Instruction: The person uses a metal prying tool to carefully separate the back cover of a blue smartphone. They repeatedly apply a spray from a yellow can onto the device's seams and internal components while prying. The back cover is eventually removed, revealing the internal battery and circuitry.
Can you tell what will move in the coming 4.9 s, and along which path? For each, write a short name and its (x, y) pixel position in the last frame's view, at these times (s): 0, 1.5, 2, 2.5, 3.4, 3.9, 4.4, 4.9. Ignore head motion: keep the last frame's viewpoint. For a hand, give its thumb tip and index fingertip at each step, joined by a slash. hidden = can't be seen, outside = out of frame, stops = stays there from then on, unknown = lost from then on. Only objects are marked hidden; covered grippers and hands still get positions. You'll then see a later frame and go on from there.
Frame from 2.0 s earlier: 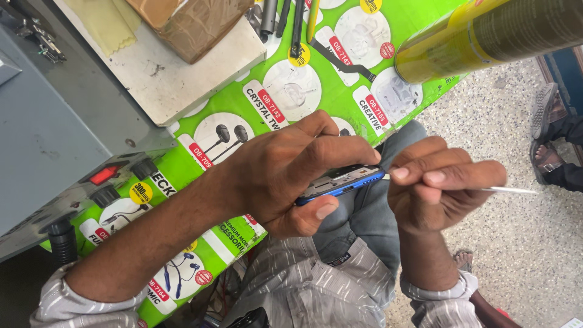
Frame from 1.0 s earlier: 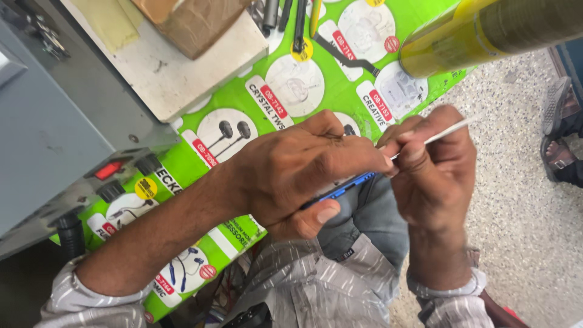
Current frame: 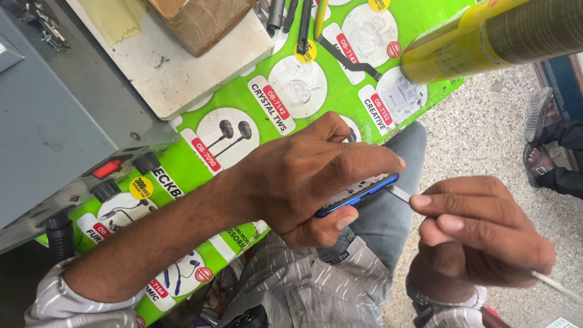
blue smartphone: (357, 193) (355, 191) (357, 188) (354, 190) (350, 190) (350, 196) (350, 183) (353, 200)
thin metal prying tool: (478, 237) (470, 219) (469, 246) (481, 248) (485, 222) (496, 180) (480, 179) (484, 211)
left hand: (345, 208)/(375, 162) (342, 207)/(371, 164) (342, 204)/(374, 157) (343, 206)/(375, 158) (342, 199)/(374, 165) (341, 204)/(386, 172) (339, 199)/(378, 162) (346, 210)/(384, 174)
right hand: (424, 221)/(456, 217) (456, 219)/(478, 213) (411, 226)/(437, 219) (415, 220)/(438, 213) (407, 191)/(436, 193) (421, 168)/(455, 171) (426, 170)/(448, 167) (473, 211)/(497, 210)

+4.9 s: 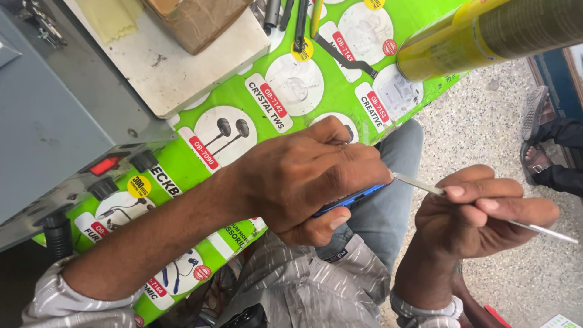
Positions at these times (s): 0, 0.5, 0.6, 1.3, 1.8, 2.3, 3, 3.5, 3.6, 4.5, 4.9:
blue smartphone: (350, 199) (358, 206) (357, 201) (354, 195) (362, 194) (347, 188) (358, 183) (354, 175) (356, 177) (352, 189) (339, 196)
thin metal prying tool: (483, 208) (480, 234) (482, 231) (474, 239) (474, 265) (486, 215) (475, 195) (430, 161) (433, 161) (439, 170) (439, 135)
left hand: (343, 209)/(381, 172) (345, 223)/(389, 180) (341, 219)/(384, 178) (342, 214)/(379, 170) (349, 210)/(382, 165) (345, 200)/(378, 165) (343, 197)/(380, 163) (356, 205)/(391, 148) (361, 209)/(393, 146) (351, 196)/(406, 169) (346, 201)/(399, 173)
right hand: (472, 208)/(496, 206) (450, 228)/(481, 226) (453, 225)/(485, 224) (429, 231)/(467, 227) (403, 207)/(435, 211) (407, 178)/(442, 190) (432, 177)/(453, 183) (425, 160)/(425, 162) (427, 156)/(427, 160) (425, 169)/(426, 168) (417, 144)/(426, 144)

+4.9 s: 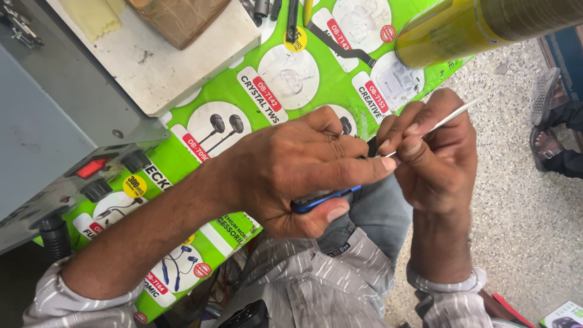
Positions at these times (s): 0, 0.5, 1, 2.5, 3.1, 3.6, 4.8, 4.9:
blue smartphone: (326, 196) (327, 180) (322, 192) (317, 196) (314, 192) (339, 187) (341, 182) (340, 181)
thin metal prying tool: (432, 128) (427, 139) (432, 172) (374, 156) (416, 150) hidden hidden (415, 157)
left hand: (334, 200)/(387, 171) (326, 188)/(380, 164) (333, 198)/(388, 167) (328, 195)/(383, 164) (330, 196)/(389, 159) (331, 203)/(386, 151) (338, 195)/(369, 159) (336, 195)/(366, 160)
right hand: (408, 139)/(418, 139) (418, 146)/(421, 141) (428, 182)/(431, 169) (386, 142)/(392, 136) (459, 166)/(501, 124) (386, 176)/(388, 166) (381, 173)/(374, 153) (410, 166)/(428, 131)

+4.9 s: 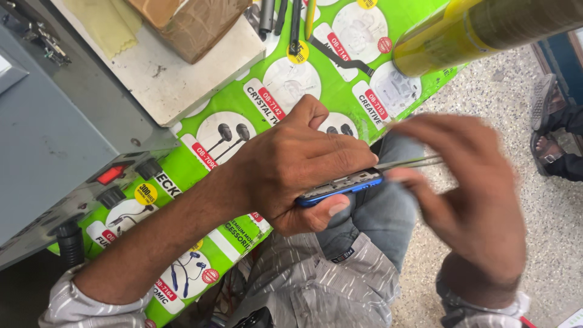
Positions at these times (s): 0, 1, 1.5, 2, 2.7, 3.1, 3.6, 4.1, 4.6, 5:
blue smartphone: (340, 186) (313, 137) (311, 129) (316, 136) (320, 136) (319, 135) (315, 125) (309, 135) (304, 129) (301, 138)
thin metal prying tool: (410, 162) (406, 89) (395, 88) (384, 82) (376, 73) (376, 70) (375, 66) (406, 99) (398, 101) (409, 112)
yellow spray can: (486, 29) outside outside (358, 180) (335, 180) (331, 186) (402, 212) (521, 29) (511, 34) (484, 33)
left hand: (337, 200)/(364, 166) (299, 167)/(289, 56) (295, 159)/(283, 54) (307, 176)/(298, 68) (319, 175)/(302, 83) (316, 177)/(305, 80) (312, 162)/(299, 68) (268, 171)/(292, 59) (252, 146)/(292, 43) (234, 142)/(302, 43)
right hand: (406, 172)/(422, 139) (529, 26)/outside outside (347, 172)/(380, 111) (326, 166)/(367, 115) (335, 176)/(371, 118) (408, 151)/(529, 99) (535, 14)/outside (481, 55)/outside (495, 136)/(494, 100)

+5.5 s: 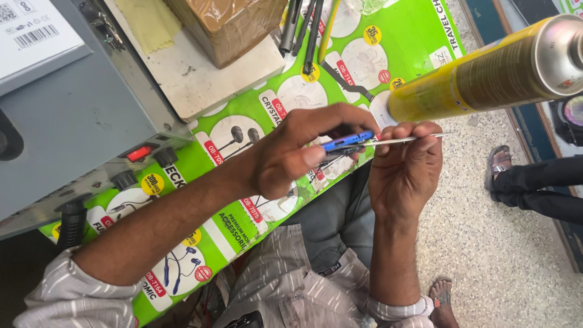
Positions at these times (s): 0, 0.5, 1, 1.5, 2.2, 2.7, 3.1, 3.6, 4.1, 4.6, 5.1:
blue smartphone: (344, 146) (341, 179) (345, 196) (344, 196) (345, 198) (347, 201) (352, 203) (349, 198) stops
thin metal prying tool: (401, 140) (409, 158) (408, 183) (406, 196) (430, 196) (432, 191) (425, 194) (418, 210) (410, 222) (426, 204) (428, 197)
left hand: (320, 155)/(366, 130) (328, 206)/(371, 173) (328, 225)/(374, 184) (329, 227)/(379, 188) (317, 233)/(382, 186) (327, 227)/(382, 200) (333, 229)/(377, 202) (330, 223)/(373, 198) (340, 221)/(371, 202) (336, 219)/(378, 198) (338, 222)/(387, 200)
right hand: (432, 143)/(419, 132) (414, 164)/(402, 164) (408, 193)/(402, 192) (406, 205)/(399, 205) (442, 210)/(433, 206) (429, 205)/(423, 200) (417, 209)/(415, 203) (408, 226)/(408, 220) (402, 234)/(406, 229) (415, 221)/(416, 212) (415, 211)/(414, 205)

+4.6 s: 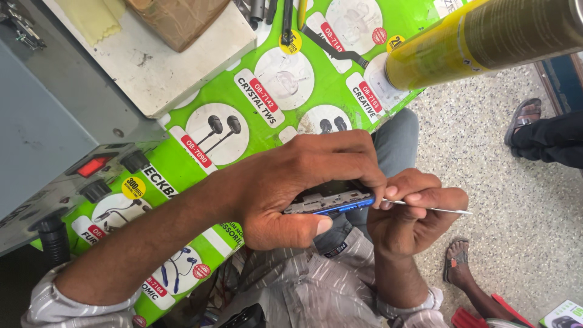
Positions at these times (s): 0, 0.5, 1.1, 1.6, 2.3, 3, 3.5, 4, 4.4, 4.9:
blue smartphone: (328, 200) (331, 203) (338, 206) (337, 204) (341, 204) (330, 182) (314, 155) (313, 177) (311, 171) (311, 130)
thin metal prying tool: (425, 207) (429, 196) (418, 205) (410, 220) (407, 229) (415, 125) (327, 62) stops
left hand: (310, 236)/(367, 199) (312, 240)/(378, 201) (312, 241)/(367, 203) (311, 238)/(366, 203) (317, 243)/(367, 207) (321, 221)/(360, 180) (316, 190)/(346, 115) (336, 210)/(331, 186) (350, 204)/(340, 170) (333, 154)/(343, 112)
right hand: (416, 214)/(419, 200) (417, 199)/(418, 190) (403, 209)/(406, 200) (392, 221)/(402, 216) (390, 223)/(404, 222) (429, 123)/(431, 122) (308, 165)/(367, 117) (293, 178)/(341, 152) (276, 198)/(334, 142) (269, 179)/(354, 120)

